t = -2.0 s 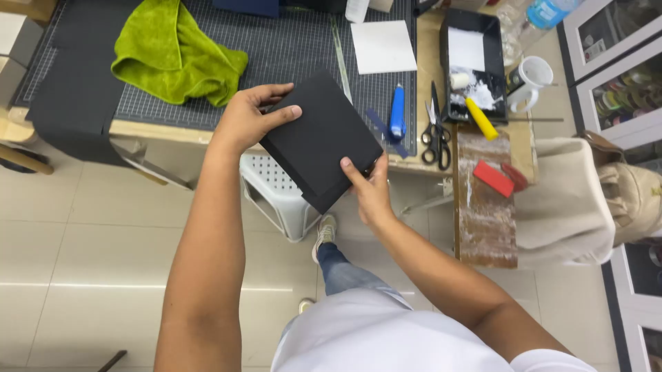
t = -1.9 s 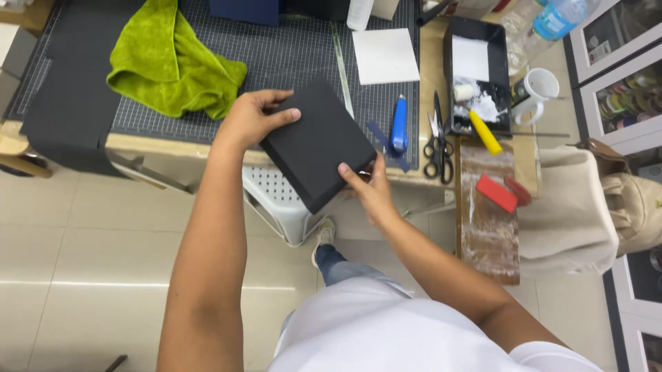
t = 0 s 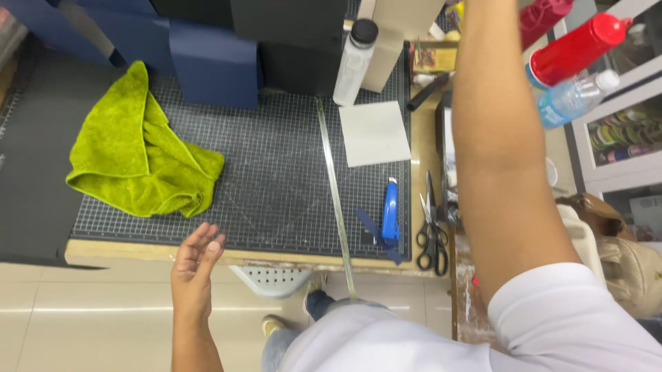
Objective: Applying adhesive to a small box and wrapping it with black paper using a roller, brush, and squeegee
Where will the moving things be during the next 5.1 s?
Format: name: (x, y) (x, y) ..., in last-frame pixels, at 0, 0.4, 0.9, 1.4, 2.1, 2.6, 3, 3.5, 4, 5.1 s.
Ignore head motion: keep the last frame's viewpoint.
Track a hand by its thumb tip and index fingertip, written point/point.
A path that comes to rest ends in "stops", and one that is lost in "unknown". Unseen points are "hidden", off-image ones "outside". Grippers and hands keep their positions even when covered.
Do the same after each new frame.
beige cardboard box: hidden hidden outside outside (507, 371) (504, 365) (504, 366) outside (501, 369) (488, 369)
yellow-handled glue roller: (474, 212) (474, 212) (474, 212) (474, 212) (474, 202) (480, 152) (489, 177) (487, 206) (484, 199) (530, 329)
left hand: (215, 247)/(206, 226) (253, 308)/(249, 277) outside outside/(470, 371) outside/(475, 339) outside/(472, 335) outside/(472, 337) outside/(473, 342) outside/(470, 342) outside/(446, 325)

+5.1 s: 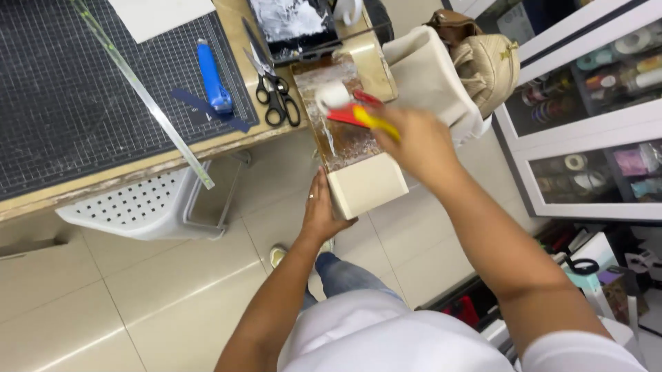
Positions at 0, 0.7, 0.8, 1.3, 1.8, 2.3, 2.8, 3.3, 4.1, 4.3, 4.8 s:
yellow-handled glue roller: (361, 114) (380, 219) (368, 198) (395, 216) (404, 197) (417, 202) (423, 199) (426, 202) (422, 189) (424, 197) (438, 212)
right hand: (375, 132)/(373, 117) (391, 238)/(386, 224) (381, 221)/(376, 206) (407, 228)/(402, 216) (416, 218)/(411, 205) (427, 220)/(423, 207) (435, 221)/(431, 207) (436, 216)/(430, 204) (432, 211)/(428, 197) (434, 215)/(428, 201) (449, 224)/(443, 212)

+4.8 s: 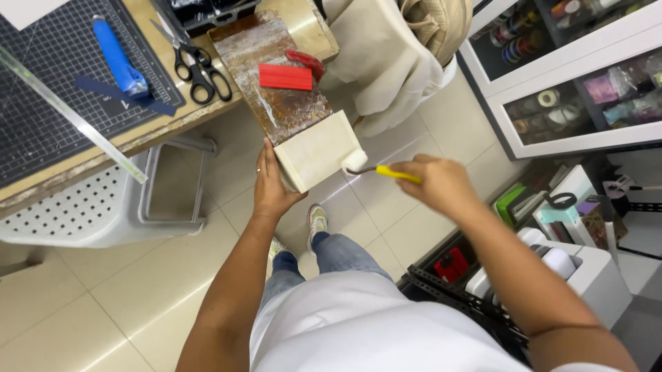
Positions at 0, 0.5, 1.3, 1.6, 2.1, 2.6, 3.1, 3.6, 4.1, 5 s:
yellow-handled glue roller: (381, 169) (321, 138) (360, 139) (372, 144) (355, 170) (388, 153) (380, 175) (363, 153) (369, 174) (235, 6)
right hand: (397, 180)/(389, 169) (351, 132)/(340, 128) (388, 138)/(377, 137) (401, 146)/(391, 146) (384, 170)/(372, 170) (415, 153)/(404, 150) (410, 189)/(401, 177) (380, 169)/(377, 150) (379, 187)/(377, 169) (263, 18)/(252, 8)

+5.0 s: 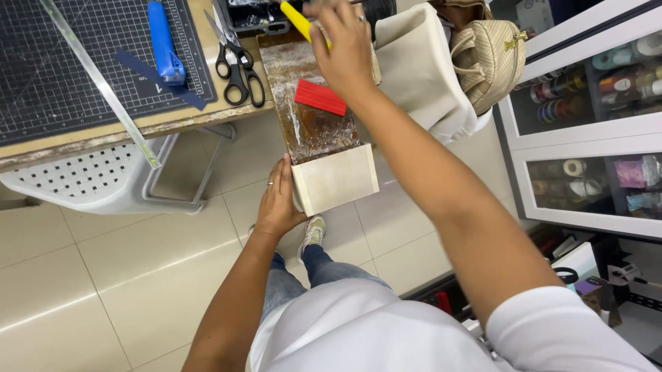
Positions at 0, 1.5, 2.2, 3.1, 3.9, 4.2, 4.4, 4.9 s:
beige cardboard box: (335, 180) (338, 180) (337, 180) (317, 175) stops
yellow-handled glue roller: (290, 12) (295, 13) (295, 13) (295, 13) (295, 13) (295, 13) (295, 13) (256, 24)
left hand: (315, 214)/(284, 156) (314, 214)/(288, 155) (316, 217)/(285, 157) outside outside (93, 82)/(80, 58) (280, 69)/(290, 34) (276, 48)/(284, 31)
right hand: (314, 38)/(306, 26) (369, 137)/(362, 143) (388, 142)/(371, 140) outside outside outside outside outside

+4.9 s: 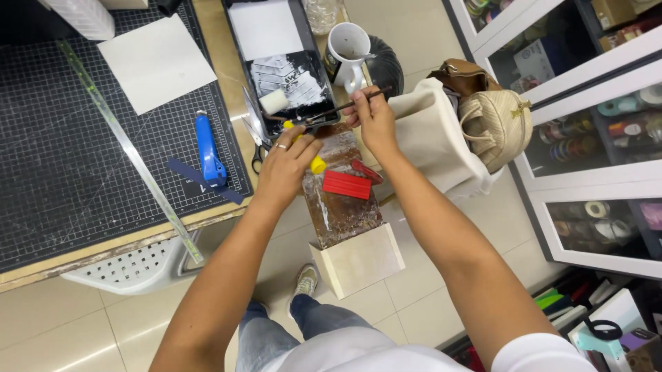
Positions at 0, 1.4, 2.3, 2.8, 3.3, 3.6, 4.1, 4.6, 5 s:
yellow-handled glue roller: (291, 128) (290, 160) stops
thin dark paintbrush: (346, 105) (328, 96) (362, 303) (369, 313) (361, 309) (362, 307) (367, 321) (378, 338) (386, 339)
left hand: (313, 155)/(320, 143) (348, 297)/(310, 238) (346, 298)/(318, 242) stops
right hand: (357, 91)/(353, 97) (329, 88)/(329, 93) (358, 299)/(351, 299) (360, 307)/(355, 306) (353, 301)/(347, 303) (352, 300)/(347, 301) (360, 317)/(356, 313) (369, 331)/(365, 333) (372, 335)/(368, 337)

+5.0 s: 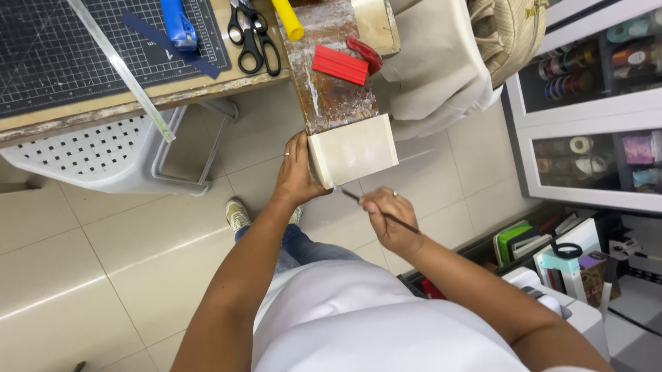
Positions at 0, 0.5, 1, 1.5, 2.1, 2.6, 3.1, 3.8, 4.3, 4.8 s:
thin dark paintbrush: (379, 211) (369, 214) (364, 189) (367, 208) (362, 174) (374, 208) (382, 188) (383, 202) (365, 174) outside
right hand: (364, 206)/(359, 211) (360, 206)/(355, 210) (357, 191)/(354, 195) (356, 196)/(354, 201) (357, 174)/(350, 178) (361, 196)/(357, 198) (367, 182)/(363, 187) (371, 193)/(364, 198) (359, 177)/(355, 181) outside

